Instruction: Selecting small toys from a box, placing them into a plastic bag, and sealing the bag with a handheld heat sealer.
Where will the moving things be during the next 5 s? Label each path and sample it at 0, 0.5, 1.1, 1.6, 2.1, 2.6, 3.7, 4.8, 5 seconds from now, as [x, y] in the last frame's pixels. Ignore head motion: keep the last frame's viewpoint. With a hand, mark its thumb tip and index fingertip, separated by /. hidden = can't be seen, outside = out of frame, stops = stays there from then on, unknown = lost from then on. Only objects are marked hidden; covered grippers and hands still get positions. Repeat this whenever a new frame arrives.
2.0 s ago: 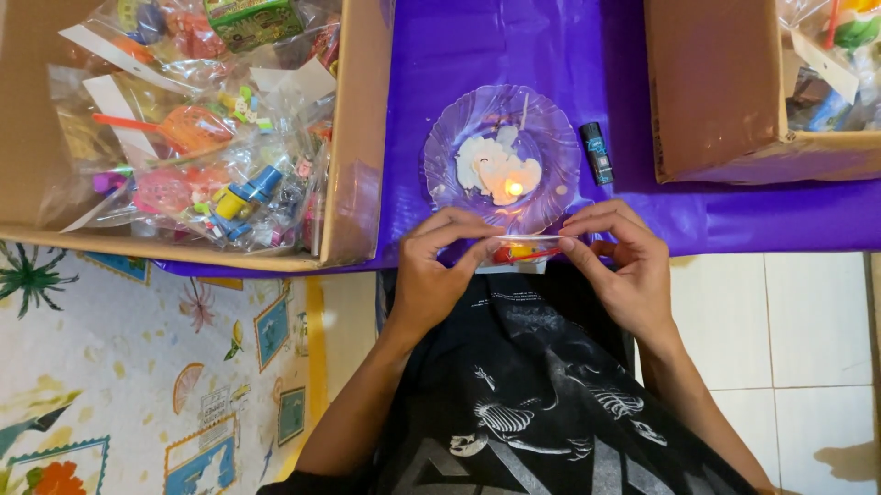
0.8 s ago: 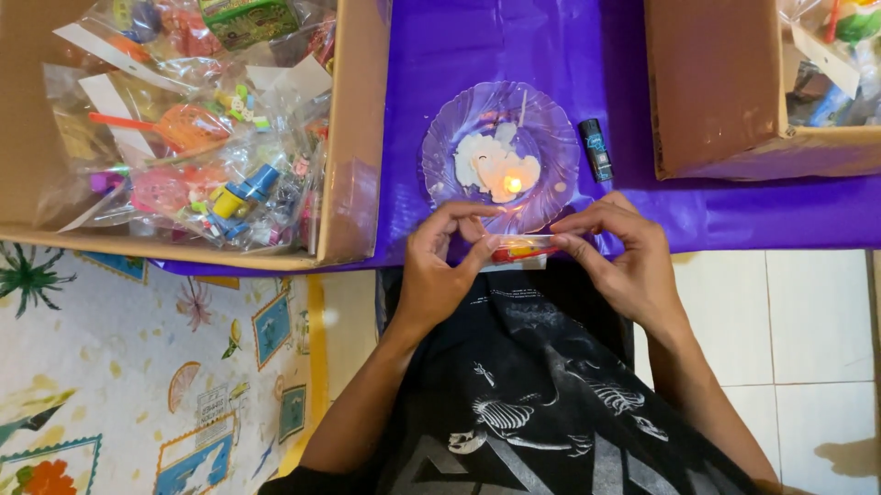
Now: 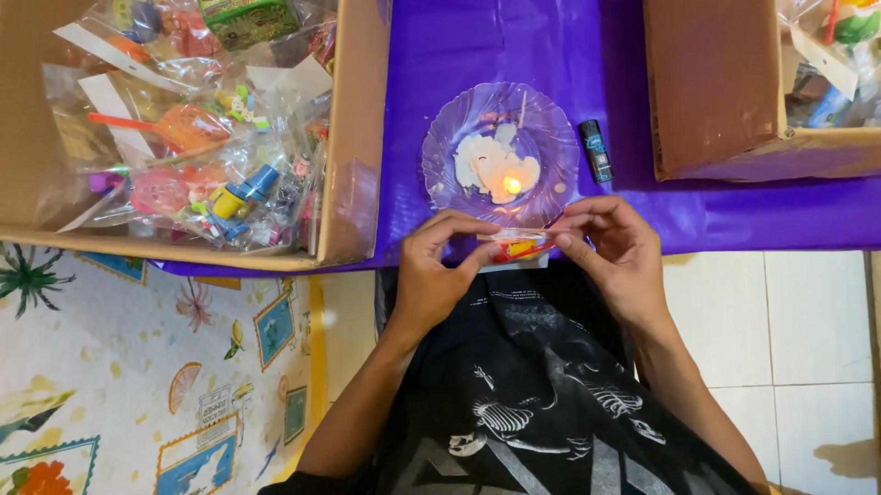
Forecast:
small clear toy bag with white header: [520, 249] [523, 248] [520, 250] [520, 252] [523, 254] [529, 259] [521, 271] stops
left hand: [501, 244]/[497, 228] [503, 244]/[499, 231] [502, 243]/[496, 228] [501, 240]/[495, 232] [506, 246]/[502, 231] [521, 257]/[519, 238] [497, 230]/[501, 228] [515, 243]/[513, 243] [507, 238]/[503, 242]
right hand: [555, 242]/[566, 208] [556, 236]/[568, 213] [551, 237]/[559, 224] [535, 245]/[548, 226] [542, 246]/[550, 238] [524, 255]/[530, 251] [555, 234]/[545, 232] [526, 250]/[527, 245] [534, 249]/[533, 242]

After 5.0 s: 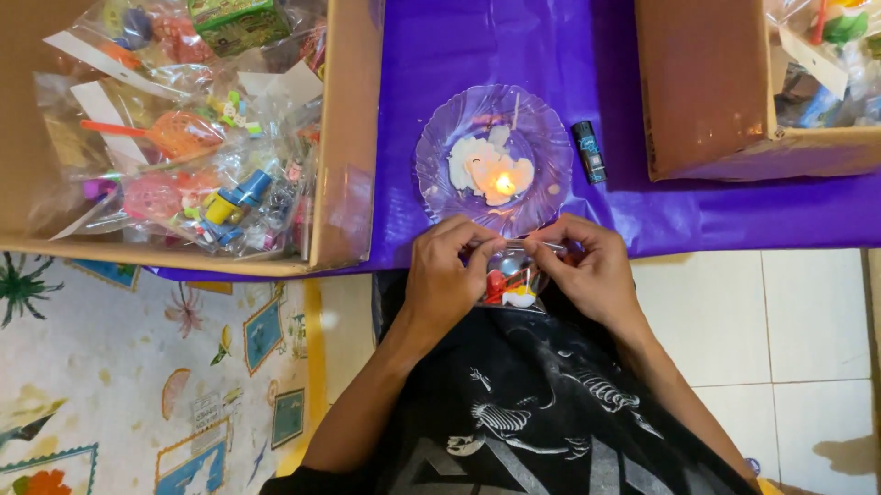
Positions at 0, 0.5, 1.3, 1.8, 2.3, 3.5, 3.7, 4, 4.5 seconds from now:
small clear toy bag with white header: [512, 278] [506, 258] [526, 245] [525, 241] [516, 240] [516, 239] [514, 239] [509, 243] [526, 240]
left hand: [502, 239]/[498, 243] [486, 214]/[487, 214] [485, 209]/[478, 199] [487, 207]/[473, 184] [478, 205]/[470, 200] [478, 204]/[465, 189] [476, 204]/[462, 189] [474, 205]/[460, 191] [496, 202]/[480, 177]
right hand: [530, 249]/[528, 242] [536, 219]/[536, 214] [546, 199]/[547, 203] [546, 198]/[550, 199] [535, 197]/[539, 199] [538, 198]/[545, 199] [536, 196]/[541, 197] [535, 203]/[542, 207] [557, 198]/[566, 205]

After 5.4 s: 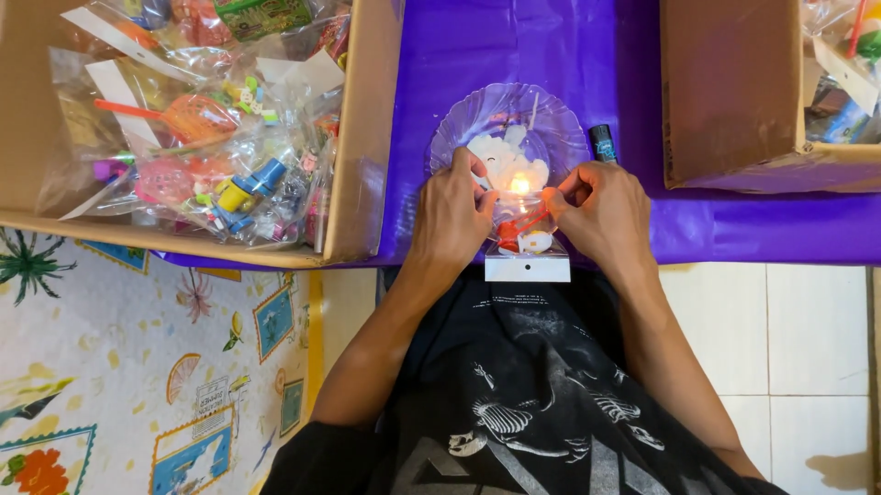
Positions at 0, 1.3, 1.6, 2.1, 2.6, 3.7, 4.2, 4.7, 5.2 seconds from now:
left hand: [491, 198]/[480, 177] [494, 202]/[491, 201] [490, 200]/[485, 200] [480, 201]/[475, 203] [481, 204]/[476, 207] [473, 201]/[470, 208] [478, 207]/[476, 212] [478, 205]/[475, 213] [473, 210]/[471, 218]

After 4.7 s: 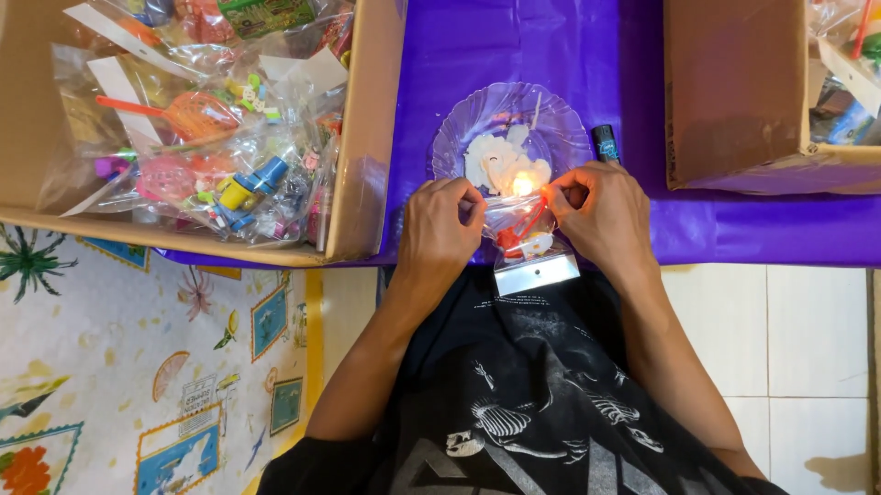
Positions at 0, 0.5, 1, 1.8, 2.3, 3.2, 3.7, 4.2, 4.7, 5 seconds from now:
left hand: [480, 204]/[477, 213] [475, 209]/[473, 218] [477, 205]/[476, 214] [479, 208]/[477, 213] [485, 208]/[482, 214] [473, 208]/[471, 215] [483, 208]/[483, 214] [473, 213]/[472, 216] [490, 221]/[491, 208] [530, 227]/[531, 217]
right hand: [556, 192]/[555, 197] [551, 198]/[554, 202] [553, 192]/[553, 196] [552, 191]/[554, 195] [560, 193]/[562, 199] [547, 195]/[551, 194] [559, 195]/[559, 199] [549, 199]/[550, 200] [555, 206]/[556, 211] [554, 215]/[556, 219]

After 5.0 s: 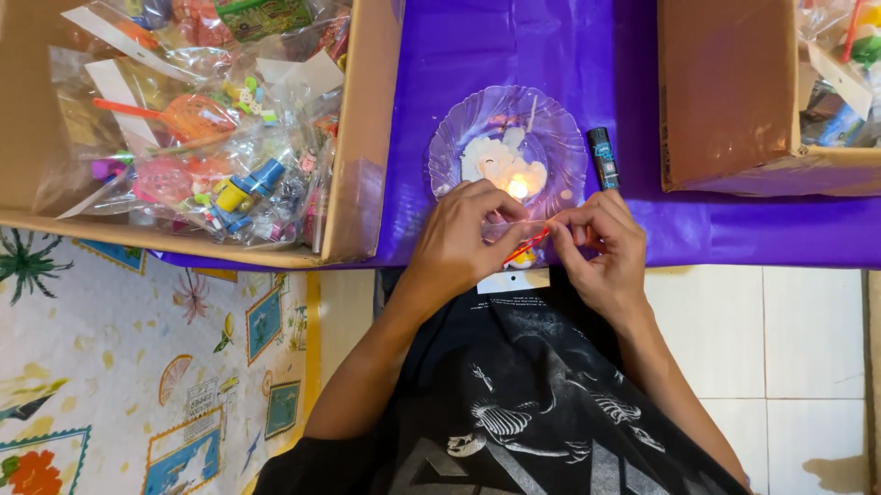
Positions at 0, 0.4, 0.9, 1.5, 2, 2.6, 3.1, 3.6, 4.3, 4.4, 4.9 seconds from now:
left hand: [523, 228]/[525, 219] [517, 231]/[522, 213] [525, 232]/[526, 226] [494, 210]/[499, 206] [491, 201]/[490, 200] [481, 198]/[480, 198] [475, 198]/[474, 197] [469, 203]/[467, 202] [477, 206]/[475, 203] [481, 205]/[480, 202] [483, 203]/[481, 199]
right hand: [547, 217]/[549, 221] [542, 222]/[544, 226] [539, 227]/[540, 229] [558, 203]/[561, 208] [557, 200]/[559, 199] [547, 199]/[551, 197] [541, 200]/[545, 197] [535, 199]/[539, 198] [545, 204]/[548, 201] stops

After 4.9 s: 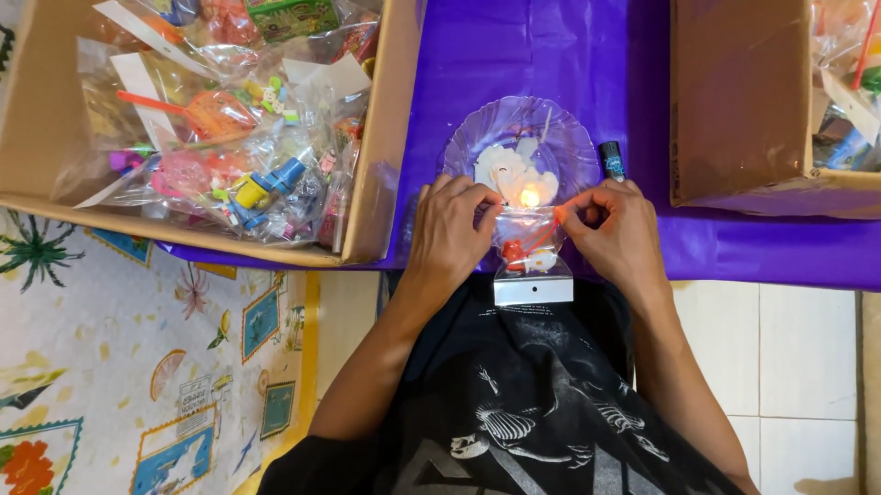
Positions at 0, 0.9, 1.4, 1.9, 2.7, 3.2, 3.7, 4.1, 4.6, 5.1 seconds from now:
left hand: [497, 210]/[495, 207] [496, 210]/[493, 207] [491, 209]/[485, 199] [486, 211]/[480, 201] [525, 234]/[524, 229] [523, 240]/[533, 199] [525, 234]/[530, 216] [523, 228]/[524, 224] [512, 221]/[514, 215] [506, 216]/[507, 211]
right hand: [563, 214]/[567, 215] [563, 212]/[566, 214] [555, 208]/[556, 208] [550, 208]/[551, 208] [541, 229]/[547, 228] [537, 233]/[542, 231] [542, 230]/[547, 234] [556, 220]/[558, 224] [560, 214]/[563, 216] [561, 213]/[564, 210]

